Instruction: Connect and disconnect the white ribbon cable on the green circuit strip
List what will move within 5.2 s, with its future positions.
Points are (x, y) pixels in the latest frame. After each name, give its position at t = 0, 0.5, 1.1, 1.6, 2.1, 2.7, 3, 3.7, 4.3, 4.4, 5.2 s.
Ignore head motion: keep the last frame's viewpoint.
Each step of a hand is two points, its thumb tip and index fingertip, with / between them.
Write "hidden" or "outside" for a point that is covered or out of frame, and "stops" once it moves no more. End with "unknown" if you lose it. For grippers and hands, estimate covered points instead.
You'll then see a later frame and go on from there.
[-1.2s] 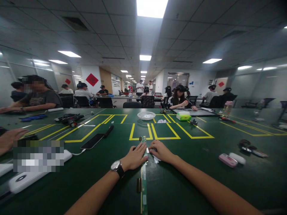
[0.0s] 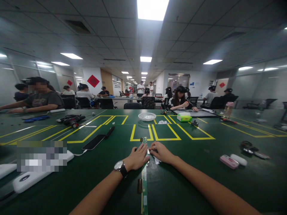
green circuit strip: (144, 171) (144, 168) (157, 141) (160, 139) (161, 138) (156, 144) (141, 167) (140, 169) (141, 170) (142, 171) (144, 171)
white ribbon cable: (157, 159) (155, 157) (178, 149) (176, 147) (178, 148) (180, 146) (180, 146) (177, 149) (157, 158) stops
left hand: (150, 156)/(150, 147) (147, 147)/(147, 140) (145, 147)/(146, 141) (149, 152)/(150, 145) (150, 154)/(151, 147) (149, 149)/(151, 141) (147, 153)/(150, 144) (145, 155)/(145, 145) (147, 158)/(146, 146) (147, 158)/(146, 146) (150, 158)/(147, 146)
right hand: (151, 152)/(148, 152) (154, 149)/(148, 149) (174, 139)/(172, 139) (176, 139)/(173, 138) (175, 140)/(172, 136) (166, 145)/(161, 143) (154, 157)/(144, 154) (175, 140)/(175, 141) (153, 150)/(149, 150) (152, 150)/(148, 151) (151, 152)/(147, 152)

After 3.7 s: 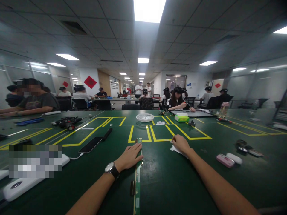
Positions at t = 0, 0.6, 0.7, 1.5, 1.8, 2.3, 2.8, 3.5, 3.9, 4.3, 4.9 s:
white ribbon cable: (175, 149) (155, 159) (154, 159) (154, 160) stops
right hand: (173, 140)/(173, 142) (151, 151)/(148, 152) (150, 151)/(147, 152) (149, 153)/(145, 153) (149, 153)/(145, 153) (149, 153)/(145, 153) (149, 154)/(145, 153) (149, 153)/(145, 153) (148, 154)/(145, 154) (150, 153)/(144, 147) (150, 154)/(145, 151)

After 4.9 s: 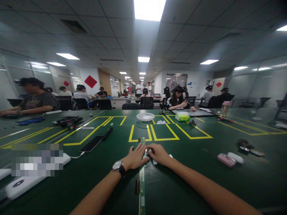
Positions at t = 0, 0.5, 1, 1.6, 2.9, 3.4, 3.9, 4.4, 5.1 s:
green circuit strip: (142, 171) (142, 170) (152, 147) (159, 140) (146, 168) stops
white ribbon cable: (155, 161) (154, 159) (169, 146) (173, 143) (172, 145) (156, 158) stops
left hand: (150, 158)/(148, 147) (145, 149)/(146, 142) (142, 149)/(143, 142) (144, 152)/(146, 145) (145, 157)/(147, 149) (147, 157)/(147, 149) (147, 157)/(149, 149) stops
right hand: (150, 153)/(145, 150) (153, 151)/(146, 152) (170, 141)/(166, 141) (176, 140)/(173, 136) (171, 140)/(173, 141) (153, 151)/(151, 152) stops

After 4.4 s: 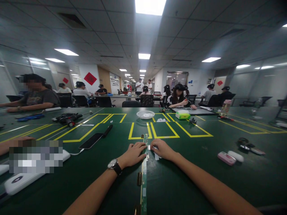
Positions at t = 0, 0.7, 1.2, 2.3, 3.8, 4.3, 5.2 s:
green circuit strip: (145, 167) (144, 167) (144, 166) (160, 136) (146, 165) stops
white ribbon cable: (157, 156) (157, 156) (157, 156) (174, 142) (171, 143) (159, 157) (158, 157)
left hand: (147, 155)/(149, 147) (147, 155)/(151, 147) (147, 154)/(150, 146) (145, 151)/(148, 141) (146, 156)/(148, 146) stops
right hand: (153, 148)/(151, 150) (152, 149)/(151, 150) (153, 149)/(150, 148) (177, 138)/(173, 135) (171, 139)/(171, 140) (153, 149)/(150, 150) (152, 149)/(149, 150)

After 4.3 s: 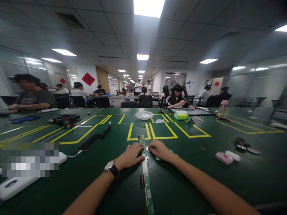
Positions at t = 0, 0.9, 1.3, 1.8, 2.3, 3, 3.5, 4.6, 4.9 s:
green circuit strip: (145, 167) (146, 169) (145, 166) (146, 153) (159, 138) (143, 164) (142, 168) stops
white ribbon cable: (157, 158) (157, 158) (157, 158) (167, 151) (176, 147) (173, 144) (173, 149) (153, 157) (153, 156)
left hand: (145, 157)/(146, 148) (145, 157)/(147, 148) (145, 157)/(149, 147) (143, 149)/(145, 140) (144, 151)/(148, 142) (146, 156)/(149, 145) (146, 158)/(145, 145) (145, 155)/(145, 145) unknown
right hand: (152, 150)/(149, 151) (150, 150)/(148, 151) (152, 148)/(149, 150) (164, 140)/(161, 141) (176, 138)/(173, 135) (153, 150)/(146, 146) (168, 138)/(169, 140) (149, 150)/(147, 149) (150, 150)/(148, 149)

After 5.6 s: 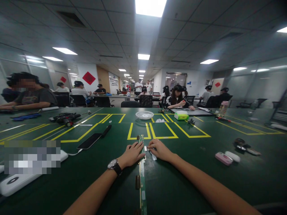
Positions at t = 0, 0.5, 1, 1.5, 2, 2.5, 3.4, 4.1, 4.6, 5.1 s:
green circuit strip: (142, 167) (142, 167) (142, 167) (143, 162) (156, 139) (158, 139) (142, 156) (137, 166) (139, 167) (139, 168)
white ribbon cable: (153, 156) (153, 156) (153, 155) (157, 153) (174, 147) (175, 148) (174, 141) (167, 144) (150, 157) (150, 157)
left hand: (146, 154)/(145, 145) (146, 153)/(146, 144) (146, 153)/(146, 144) (145, 149)/(145, 140) (145, 150)/(145, 142) (146, 152)/(147, 143) (144, 148)/(146, 140) (141, 153)/(143, 145) stops
right hand: (150, 150)/(147, 150) (150, 150)/(147, 150) (150, 149)/(147, 149) (155, 146)/(150, 146) (173, 138)/(168, 135) (173, 140)/(166, 135) (159, 144)/(152, 142) (168, 138)/(168, 140) (148, 151)/(143, 151) (150, 152)/(144, 152)

